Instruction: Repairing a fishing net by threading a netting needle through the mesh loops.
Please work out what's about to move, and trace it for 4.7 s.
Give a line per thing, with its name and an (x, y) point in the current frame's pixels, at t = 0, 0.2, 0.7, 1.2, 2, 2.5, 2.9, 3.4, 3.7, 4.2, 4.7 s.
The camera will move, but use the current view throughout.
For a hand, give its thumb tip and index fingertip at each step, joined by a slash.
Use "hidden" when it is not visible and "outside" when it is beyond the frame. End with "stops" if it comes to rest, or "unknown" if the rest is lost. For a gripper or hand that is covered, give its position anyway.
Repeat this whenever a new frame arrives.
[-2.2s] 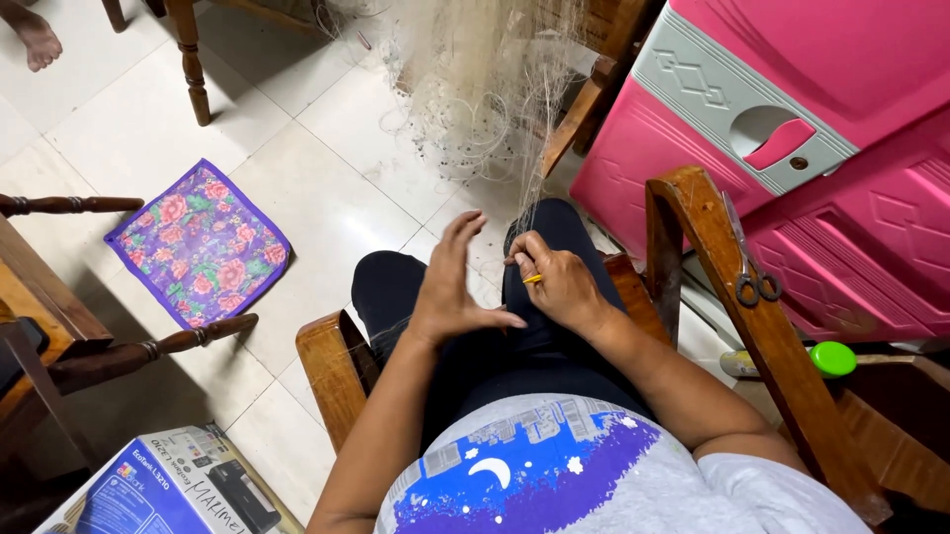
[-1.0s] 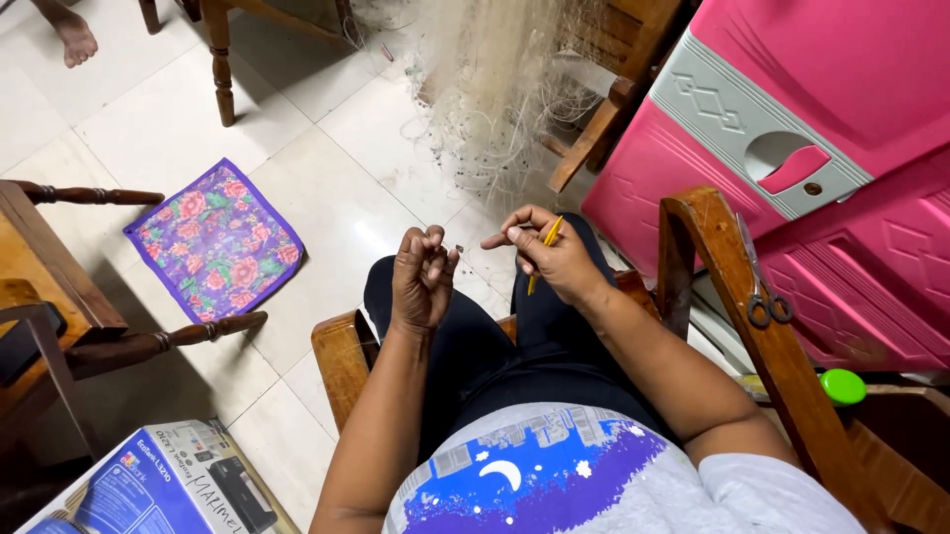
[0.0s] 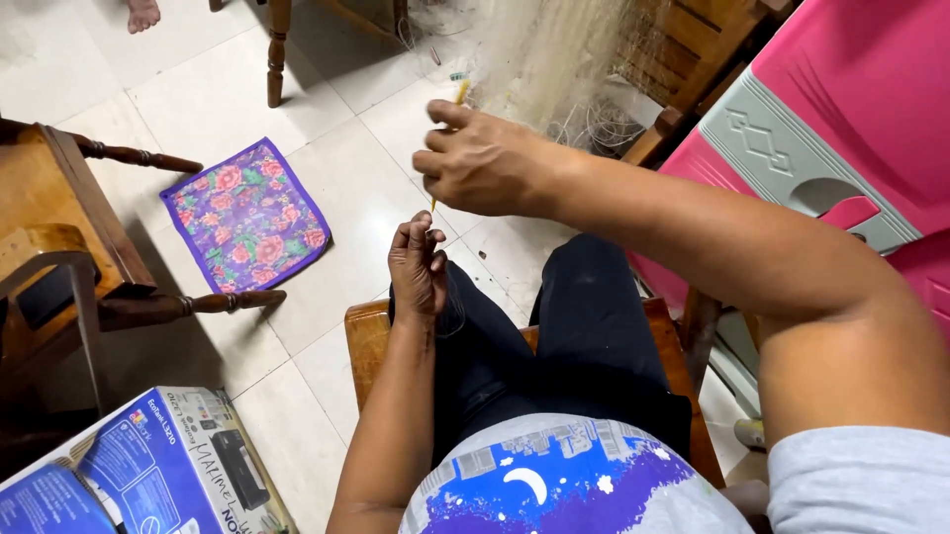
yellow netting needle: (448, 136) (426, 149) (436, 216) (375, 176) (456, 62) (447, 81) (430, 67) (321, 141) (429, 226) (463, 234) (471, 229)
left hand: (418, 221)/(425, 230) (420, 217)/(426, 224) (431, 219)/(431, 231) (422, 216)/(425, 230) (452, 233)/(455, 227) (477, 249)/(472, 240) (467, 247)/(468, 245) (415, 234)/(417, 235) (419, 233)/(421, 233) (432, 235)/(436, 238) (437, 237)/(440, 238)
right hand: (440, 164)/(455, 183) (429, 173)/(438, 186) (449, 231)/(431, 232) (366, 188)/(364, 184) (424, 20)/(425, 42) (415, 58)/(424, 56) (397, 43)/(398, 30) (325, 153)/(322, 143) (428, 226)/(415, 221) (460, 234)/(458, 234) (456, 231)/(454, 234)

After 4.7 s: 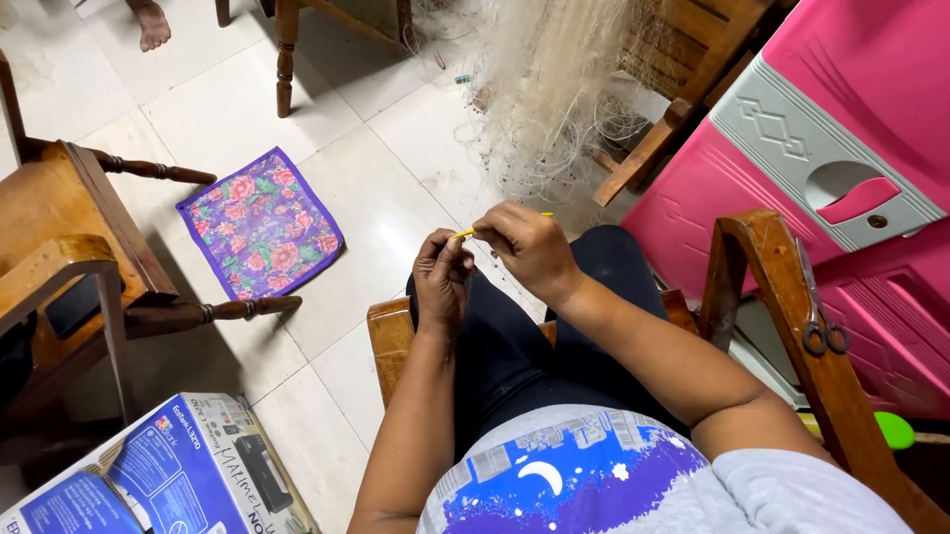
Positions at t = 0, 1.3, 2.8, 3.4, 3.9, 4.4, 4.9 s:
yellow netting needle: (490, 227) (538, 334) (567, 318) (521, 273) (519, 271) (502, 269) (504, 258)
left hand: (455, 237)/(458, 237) (486, 248)/(491, 252) (513, 273)/(517, 255) (491, 268)/(506, 254) (474, 244)/(519, 261) (472, 246)/(518, 262) (499, 256)/(521, 267)
right hand: (475, 229)/(474, 232) (506, 323)/(488, 311) (530, 314)/(517, 303) (532, 271)/(527, 267) (522, 271)/(524, 266) (510, 268)/(504, 257) (514, 255)/(510, 257)

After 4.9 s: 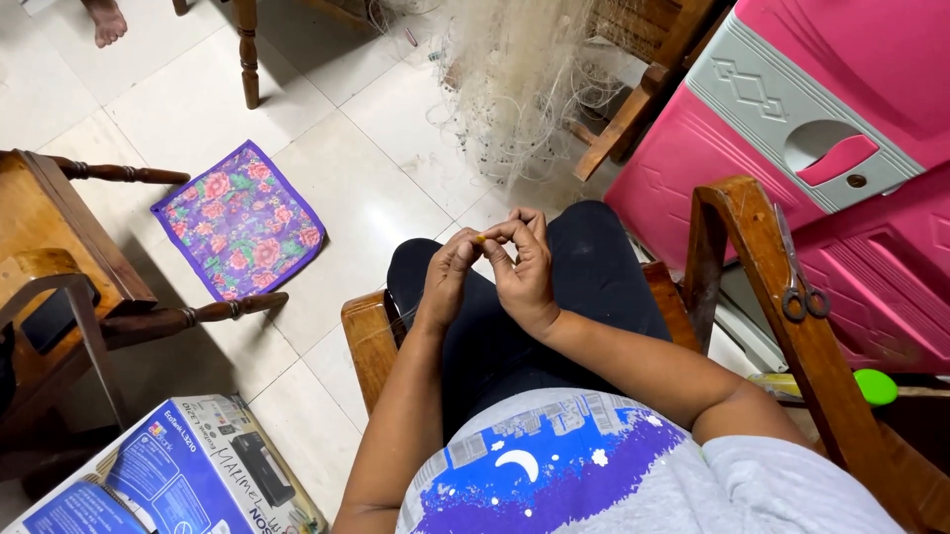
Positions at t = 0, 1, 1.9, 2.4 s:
yellow netting needle: (478, 242) (490, 213) (486, 212) (565, 191)
left hand: (472, 240)/(497, 250) (490, 256)/(495, 237) (494, 249)/(496, 248) (477, 239)/(491, 247)
right hand: (487, 238)/(484, 240) (487, 197)/(487, 198) (495, 203)/(492, 199) (585, 189)/(605, 175)

